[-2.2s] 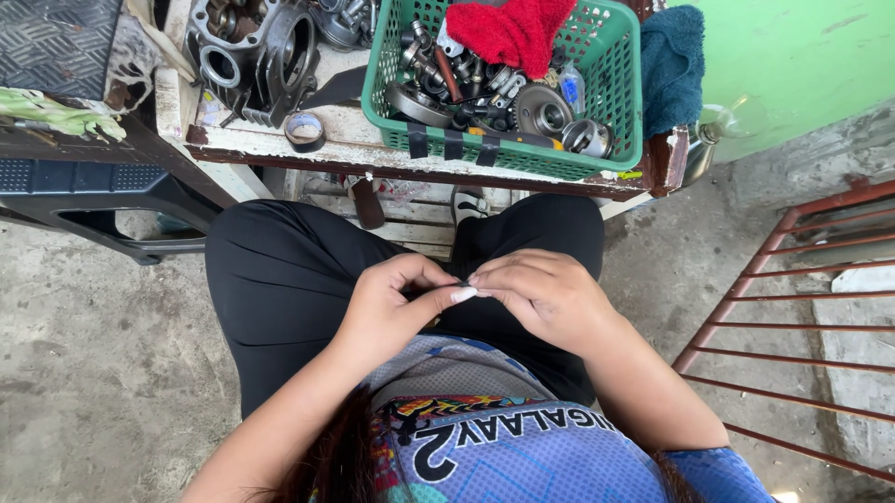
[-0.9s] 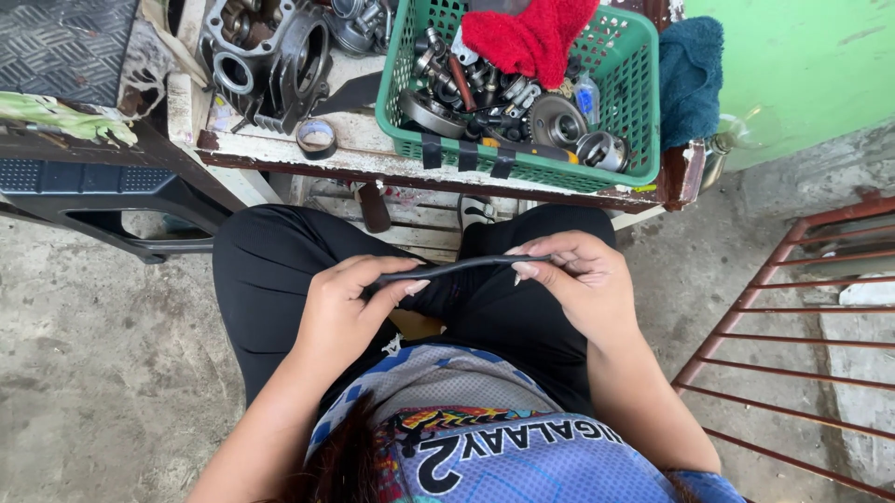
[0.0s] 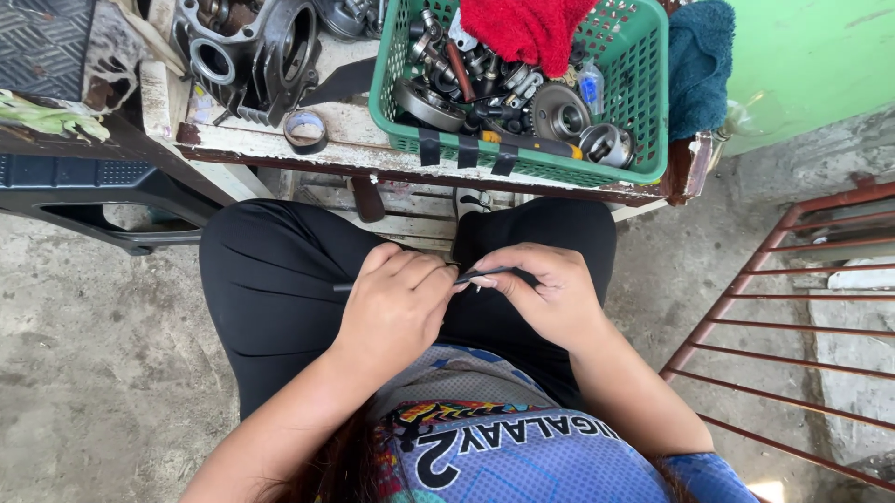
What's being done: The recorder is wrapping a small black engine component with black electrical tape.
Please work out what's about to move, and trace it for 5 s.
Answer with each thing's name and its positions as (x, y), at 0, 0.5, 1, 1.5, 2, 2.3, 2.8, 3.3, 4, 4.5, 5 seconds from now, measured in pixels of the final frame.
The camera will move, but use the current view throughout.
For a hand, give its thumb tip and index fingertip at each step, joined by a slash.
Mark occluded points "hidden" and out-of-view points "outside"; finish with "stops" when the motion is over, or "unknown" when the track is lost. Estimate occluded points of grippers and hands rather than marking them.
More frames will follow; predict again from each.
long black rubber hose: (459, 279) (450, 255) (385, 255) (383, 232) (378, 229) (364, 226) (416, 244) (427, 269) (402, 256) (402, 265) (415, 270)
short black hose piece: hidden hidden hidden hidden outside outside (521, 232) hidden hidden hidden hidden
black electrical tape strip: (505, 159) (505, 159) (505, 159) (505, 159) (505, 159) (505, 159) (505, 159) (505, 159) (505, 159) (518, 143) (537, 230)
left hand: (460, 277)/(460, 273) (439, 268)/(445, 258) (384, 228)/(411, 238) (385, 195)/(409, 194) (383, 196)/(393, 184) (368, 190)/(383, 186) (421, 248)/(434, 237) (445, 277)/(450, 268) (406, 263)/(422, 256) (406, 269)/(420, 265) (423, 276)/(429, 269)
right hand: (485, 277)/(484, 268) (474, 245)/(466, 235) (618, 33)/(611, 23) outside outside outside (522, 239)/(509, 212) (480, 288)/(472, 282) (514, 194)/(497, 187) (527, 152)/(532, 163) (556, 257)/(559, 240)

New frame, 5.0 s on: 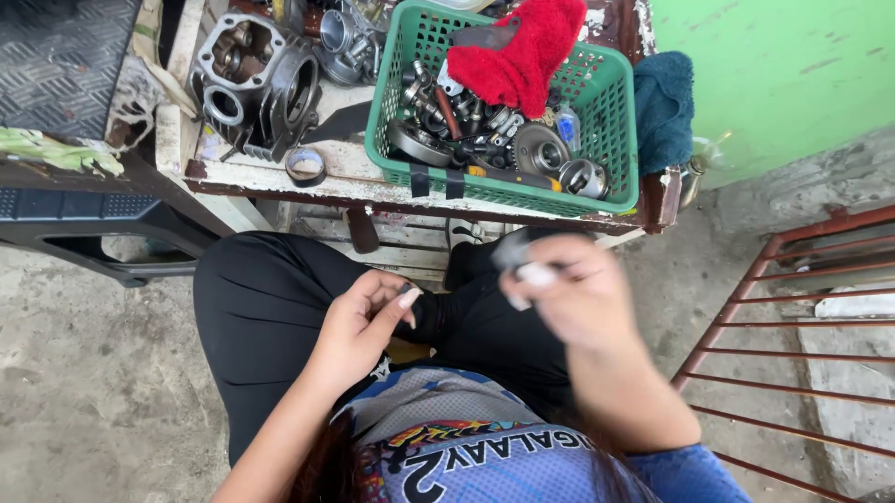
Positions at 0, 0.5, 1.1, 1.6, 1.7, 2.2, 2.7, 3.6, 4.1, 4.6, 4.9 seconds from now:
long black rubber hose: (401, 291) (412, 306) (412, 305) (415, 303) (415, 303) (417, 304) (421, 306) (437, 295) (439, 309) (441, 315) (444, 320)
short black hose piece: hidden (493, 297) (492, 302) (492, 300) (492, 299) (491, 294) (490, 292) (529, 285) (515, 288) (500, 291) (502, 280)
black electrical tape strip: (510, 251) (441, 286) (438, 277) (437, 281) (437, 280) (435, 275) (437, 272) (449, 288) (450, 312) stops
left hand: (409, 297)/(414, 290) (432, 308)/(435, 293) (430, 305)/(435, 288) (431, 307)/(433, 287) (432, 307)/(434, 287) (434, 304)/(434, 284) (439, 307)/(440, 289) (424, 303)/(441, 288) (424, 312)/(441, 305) (428, 322)/(445, 315) (432, 325)/(449, 313)
right hand: (530, 277)/(533, 262) (459, 302)/(461, 300) (454, 293)/(450, 293) (448, 291)/(449, 291) (447, 288)/(447, 290) (448, 285)/(448, 292) (448, 283)/(451, 291) (496, 274)/(500, 258) (461, 301)/(454, 300) (463, 299)/(457, 303) (465, 284)/(462, 290)

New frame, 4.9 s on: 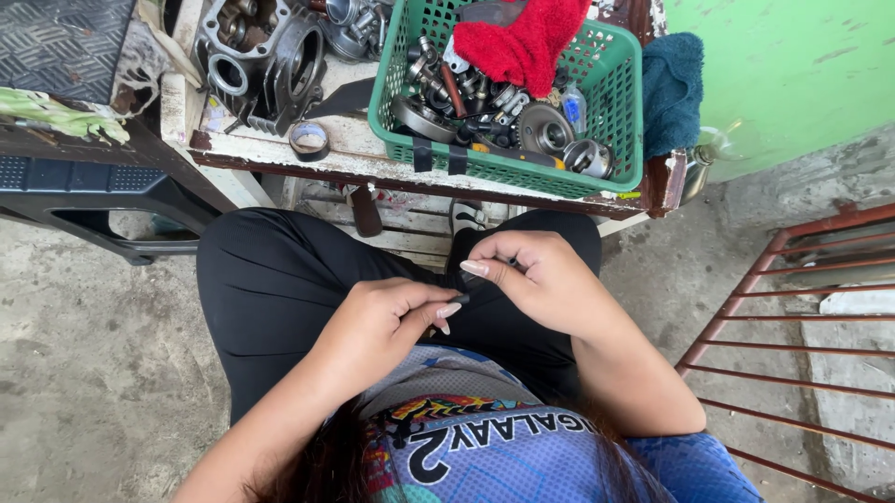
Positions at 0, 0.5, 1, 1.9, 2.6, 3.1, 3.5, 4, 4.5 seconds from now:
long black rubber hose: (453, 300) (448, 297) (442, 291) (450, 287) (430, 278) (420, 274) (419, 277) stops
short black hose piece: (512, 261) (506, 268) (506, 273) (519, 268) (517, 266) (500, 270) (488, 265) stops
black electrical tape strip: (463, 296) (460, 293) (456, 288) (466, 289) (464, 270) stops
left hand: (441, 305)/(458, 294) (443, 308)/(438, 288) (440, 300)/(432, 283) (440, 285)/(463, 278) (442, 282)/(457, 264) (435, 270)/(456, 255) (437, 276)/(454, 258) (436, 283)/(451, 263) (437, 284)/(452, 267)
right hand: (474, 265)/(471, 272) (470, 275)/(467, 281) (470, 282)/(465, 291) (506, 306)/(473, 268) (480, 307)/(477, 233) (501, 276)/(503, 261) (500, 267)/(494, 260) (495, 265)/(493, 262) (493, 269)/(489, 271)

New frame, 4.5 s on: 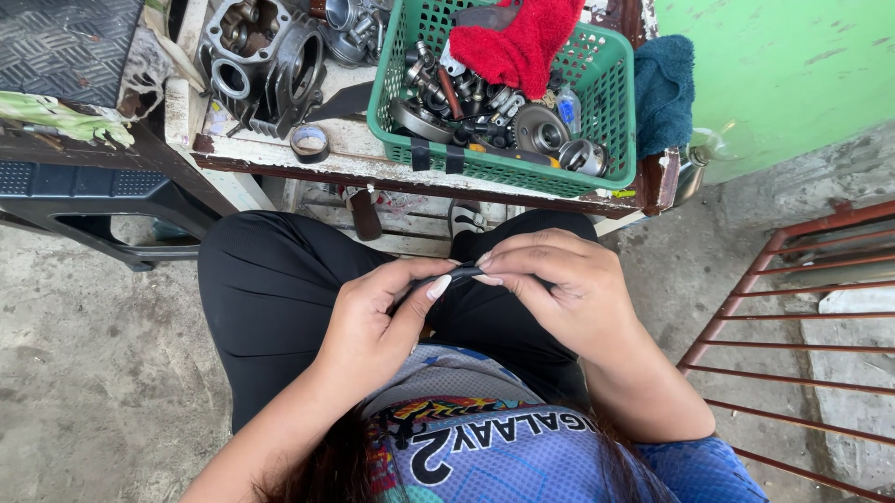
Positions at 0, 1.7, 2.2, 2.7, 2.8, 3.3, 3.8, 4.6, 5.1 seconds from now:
long black rubber hose: (417, 284) hidden hidden (472, 300) (465, 286) (465, 289) (463, 285) (439, 297) (439, 301)
short black hose piece: (482, 271) hidden hidden hidden hidden hidden hidden (516, 297) (515, 299)
black electrical tape strip: (463, 272) hidden hidden (469, 320) (481, 301) (478, 311) (486, 296) (468, 296) (465, 299)
right hand: (491, 270)/(487, 272) (510, 323)/(502, 311) (537, 331)/(534, 311) (519, 316)/(511, 299) (512, 302)/(513, 268) (501, 297)/(497, 287) (498, 290)/(486, 298) (479, 290)/(480, 287) (479, 292)/(476, 294)

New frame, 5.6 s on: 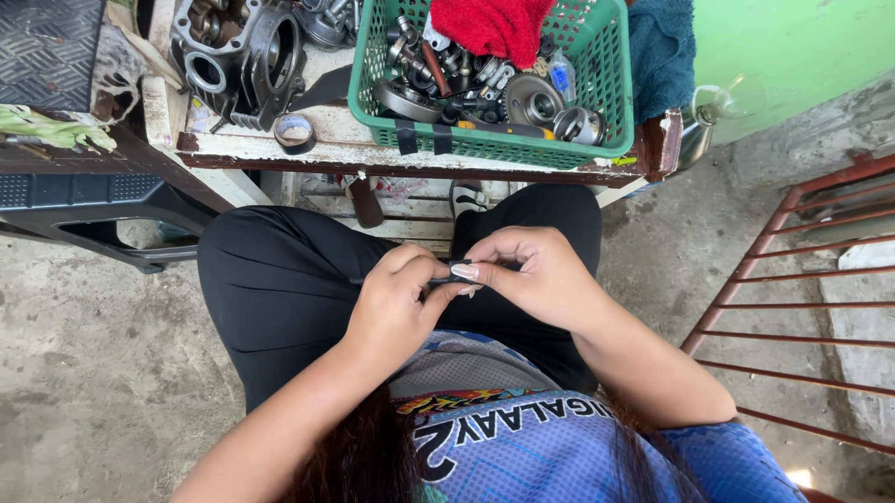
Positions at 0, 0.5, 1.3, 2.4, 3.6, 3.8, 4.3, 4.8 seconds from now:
long black rubber hose: (434, 281) (438, 285) (398, 329) (410, 338) (400, 320) (434, 291) (451, 293) (453, 272)
short black hose piece: (482, 279) (484, 291) (455, 254) (449, 248) (457, 248) (472, 253) (491, 250) (491, 241)
black electrical tape strip: (456, 277) hidden hidden hidden (443, 262) (459, 266) (469, 277) (464, 264)
left hand: (464, 280)/(448, 269) (470, 291)/(479, 276) (432, 257)/(438, 259) (431, 263)/(439, 251) (422, 275)/(433, 246) (435, 281)/(438, 251) (459, 295)/(450, 259) (449, 285)/(463, 269)
right hand: (473, 270)/(468, 272) (471, 275)/(467, 278) (471, 295)/(455, 247) (451, 279)/(441, 277) (477, 274)/(461, 265) (462, 276)/(451, 273) (470, 263)/(470, 267) (463, 247)/(466, 250)

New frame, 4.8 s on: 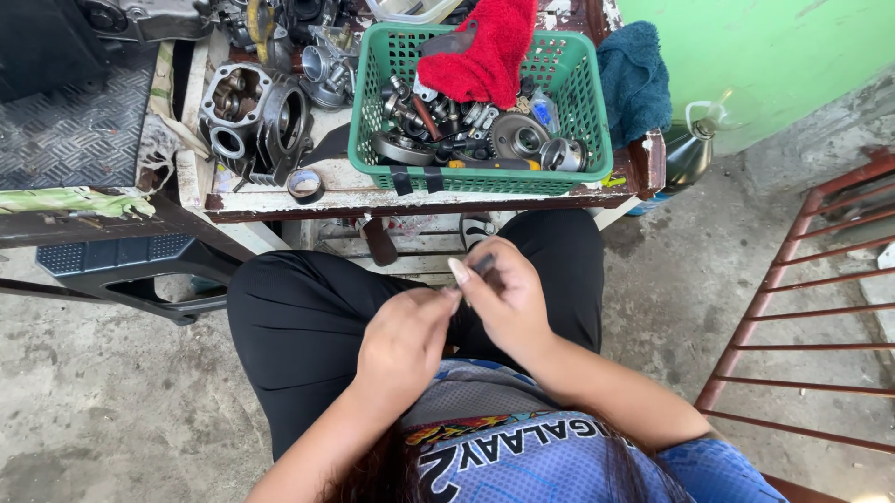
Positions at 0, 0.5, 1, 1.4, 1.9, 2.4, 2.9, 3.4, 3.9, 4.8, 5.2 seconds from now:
long black rubber hose: (450, 293) (444, 294) (442, 294) (438, 262) (425, 272) (386, 284) (424, 296) (430, 290) (405, 302) (358, 258) (396, 262)
short black hose piece: (484, 263) (464, 249) (494, 232) (524, 224) (509, 241) hidden hidden hidden hidden hidden hidden
black electrical tape strip: (461, 286) (456, 274) (474, 260) (498, 239) (484, 253) hidden hidden hidden hidden hidden hidden
black electrical tape strip: (434, 179) (434, 179) (434, 179) (434, 179) (434, 179) (434, 179) (434, 179) (434, 179) (434, 179) (443, 128) (464, 259)
left hand: (447, 306)/(458, 289) (437, 298)/(430, 276) (443, 306)/(445, 290) (390, 295)/(387, 278) (356, 266)/(355, 318) (377, 250)/(399, 294) (427, 247)/(442, 256) (435, 243)/(450, 252) (415, 250)/(426, 248) (363, 267)/(365, 258) (399, 278)/(397, 258)
right hand: (458, 270)/(463, 273) (468, 278)/(441, 260) (487, 244)/(480, 228) (541, 208)/(536, 205) (524, 222)/(519, 241) (387, 248)/(375, 230) outside outside (482, 25)/(480, 71) (453, 124)/(459, 136) (492, 283)/(503, 261)

